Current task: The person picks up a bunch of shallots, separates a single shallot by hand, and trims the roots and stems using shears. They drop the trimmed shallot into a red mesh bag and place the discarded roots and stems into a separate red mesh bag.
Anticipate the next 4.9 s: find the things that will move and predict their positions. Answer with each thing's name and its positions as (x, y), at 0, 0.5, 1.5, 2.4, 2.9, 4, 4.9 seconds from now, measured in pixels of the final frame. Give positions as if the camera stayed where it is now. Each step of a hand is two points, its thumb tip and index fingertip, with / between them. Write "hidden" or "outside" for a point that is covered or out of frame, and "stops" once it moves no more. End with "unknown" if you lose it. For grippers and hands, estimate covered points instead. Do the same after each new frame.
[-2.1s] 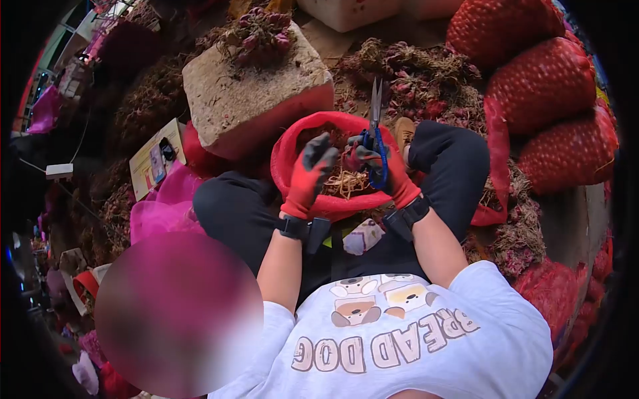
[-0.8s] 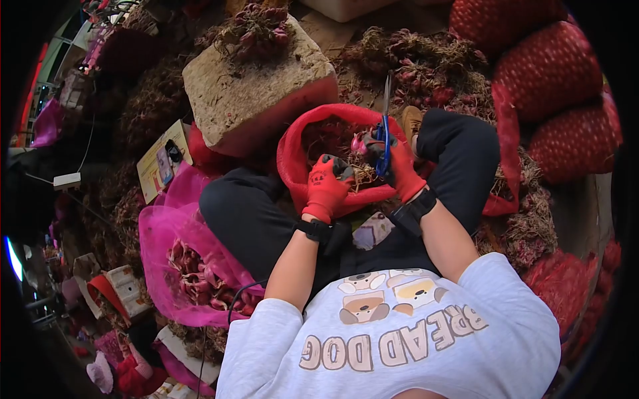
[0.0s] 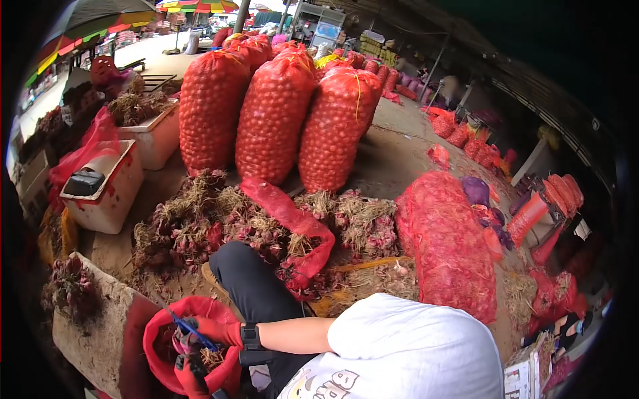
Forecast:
blue-handled shears: (185, 324) (181, 326) (175, 308) (166, 327) (170, 326) (187, 306) (137, 291)
small cluster of shallots: (183, 342) (183, 346) (178, 329) (174, 350) hidden hidden hidden
left hand: (187, 358)/(194, 359) (194, 361)/(176, 351) (179, 352)/(173, 345) (181, 358)/(170, 352) unknown
right hand: (183, 331)/(181, 333) (179, 337)/(181, 344) (174, 315)/(176, 326) (169, 346)/(166, 345) (167, 340)/(165, 346) (185, 317)/(187, 326) (144, 296)/(143, 280)

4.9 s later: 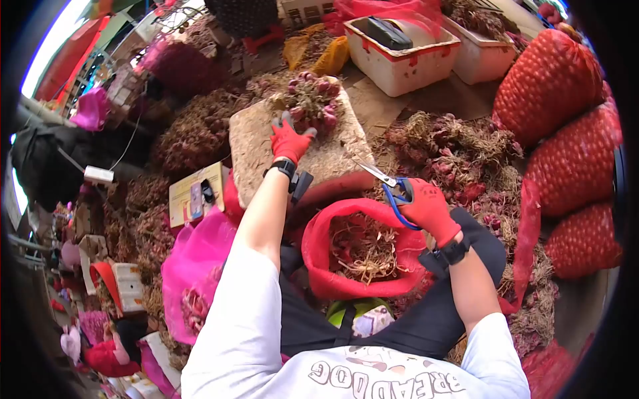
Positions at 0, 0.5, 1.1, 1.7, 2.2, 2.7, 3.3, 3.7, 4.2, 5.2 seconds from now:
blue-handled shears: (389, 187) (393, 177) (373, 179) (349, 183) (342, 177) (333, 179) (325, 172) (326, 164) (359, 197) (387, 294)
large bunch of shallots with dry stems: (310, 102) (308, 111) (313, 137) (294, 133) (301, 135) (318, 137) (318, 138) (318, 136) (312, 146) (312, 146)
small cluster of shallots: hidden hidden hidden hidden hidden (283, 156) (286, 161) (286, 161) (334, 233) (329, 263)
left hand: (310, 130)/(285, 114) (298, 112)/(299, 117) (288, 147)/(280, 142) (290, 176)/(285, 162) (285, 174)/(290, 169) (284, 158)/(285, 154) (285, 179)/(286, 151) (273, 152)/(285, 156) (328, 240)/(331, 222) (335, 266)/(335, 255)
right hand: (392, 199)/(404, 183) (402, 191)/(411, 174) (373, 191)/(386, 176) (356, 197)/(361, 190) (351, 190)/(355, 182) (336, 184)/(336, 195) (325, 180)/(326, 192) (326, 174)/(330, 186) (349, 226)/(348, 225) (384, 308)/(383, 308)

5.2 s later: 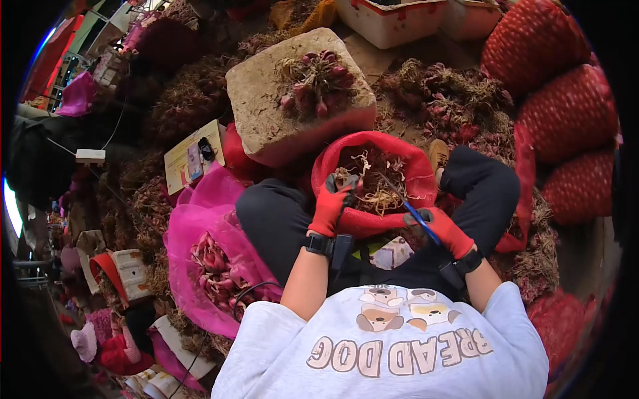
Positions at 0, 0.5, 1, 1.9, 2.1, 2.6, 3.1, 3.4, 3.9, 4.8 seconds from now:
blue-handled shears: (410, 208) (404, 200) (395, 211) (396, 177) (397, 180) (401, 174) (386, 179) (395, 172) (396, 207) (396, 211)
small cluster of shallots: (348, 184) (354, 191) (359, 193) (371, 198) (373, 196) (376, 194) (374, 193) (373, 195) (351, 176) (357, 185)
left hand: (355, 185)/(353, 175) (359, 203)/(358, 188) (359, 205)/(357, 195) (366, 200)/(370, 197) (369, 196)/(375, 195) (371, 203)/(374, 197) (374, 199)/(376, 189) (370, 192)/(376, 186) (333, 170)/(342, 174) (343, 173)/(348, 182)
right hand: (411, 221)/(408, 225) (405, 213)/(409, 209) (397, 227)/(405, 221) (390, 190)/(380, 191) (388, 194)/(380, 193) (390, 187)/(383, 187) (380, 191)/(382, 178) (388, 189)/(385, 178) (395, 222)/(408, 210) (397, 224)/(400, 224)

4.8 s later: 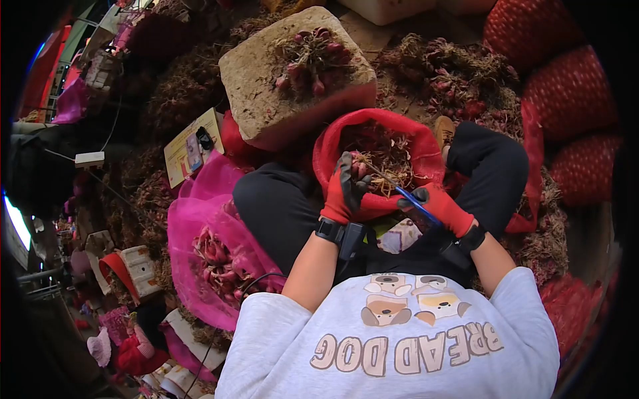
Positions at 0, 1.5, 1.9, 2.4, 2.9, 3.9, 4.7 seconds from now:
blue-handled shears: (402, 193) (401, 190) (404, 189) (406, 192) (384, 144) (398, 185) (404, 191)
small cluster of shallots: (359, 166) (357, 162) (362, 166) (366, 164) (373, 167) (354, 161) (358, 156)
left hand: (343, 154)/(350, 163) (342, 155)/(350, 155) (347, 157)/(355, 160) (355, 157)/(360, 155) (373, 165)/(378, 157) (336, 154)/(354, 152) (358, 159)/(351, 140)
right hand: (403, 207)/(407, 206) (406, 202)/(412, 199) (406, 204)/(419, 196) (408, 204)/(417, 201) (385, 164)/(389, 146) (397, 198)/(411, 189) (408, 207)/(410, 202)

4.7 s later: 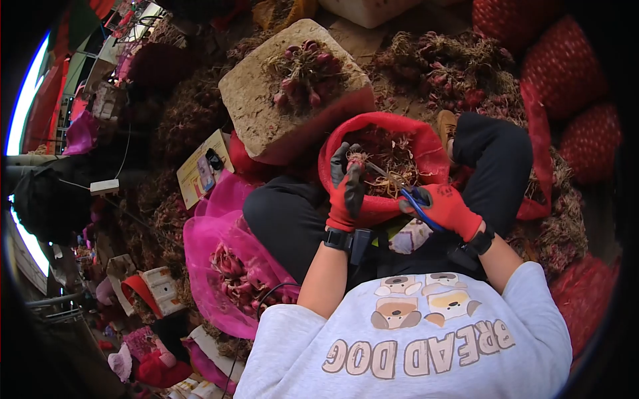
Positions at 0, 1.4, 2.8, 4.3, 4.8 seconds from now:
blue-handled shears: (404, 191) (416, 193) (376, 160) (407, 188) (412, 189)
small cluster of shallots: (355, 162) (365, 167) (377, 182) (367, 175) (364, 172)
left hand: (355, 165)/(347, 146) (379, 176)/(358, 147) (364, 167)/(382, 169) (350, 161)/(371, 169) (350, 168)/(366, 167)
right hand: (409, 205)/(412, 200) (417, 202)/(424, 202) (382, 181)/(383, 176) (412, 205)/(424, 191) (414, 209)/(429, 194)

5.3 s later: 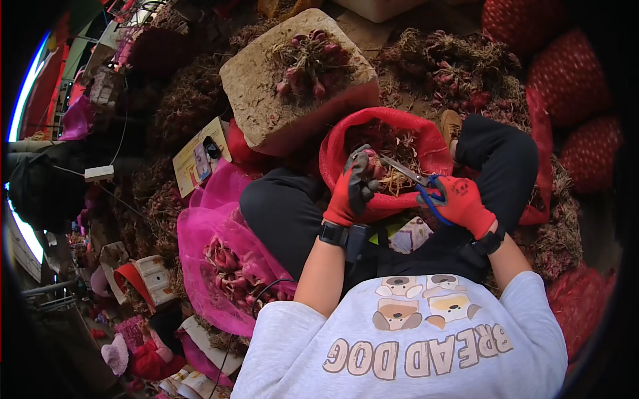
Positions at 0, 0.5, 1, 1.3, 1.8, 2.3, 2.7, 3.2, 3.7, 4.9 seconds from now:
blue-handled shears: (421, 184) (424, 186) (421, 186) (428, 186) (429, 185) (402, 136) (394, 141) (392, 139) (396, 138) (394, 145)
small cluster of shallots: (372, 166) (373, 170) (374, 171) (376, 177) (377, 172) (387, 166) (383, 162) (384, 168) (388, 171) (393, 174)
left hand: (359, 156)/(371, 152) (363, 161)/(376, 159) (366, 163)/(376, 155) (367, 162)/(382, 163) (376, 183)/(372, 157) (375, 174)/(377, 160) (374, 166)/(377, 158) (370, 167)/(372, 164) (376, 174)/(378, 171) (384, 175)/(388, 164)
right hand: (423, 202)/(437, 188) (430, 204)/(441, 185) (426, 206)/(437, 190) (443, 206)/(449, 183) (439, 198)/(444, 190) (401, 154)/(392, 153) (389, 157)/(387, 149) (392, 159)/(386, 152) (396, 156)/(389, 153) (399, 156)/(396, 164)

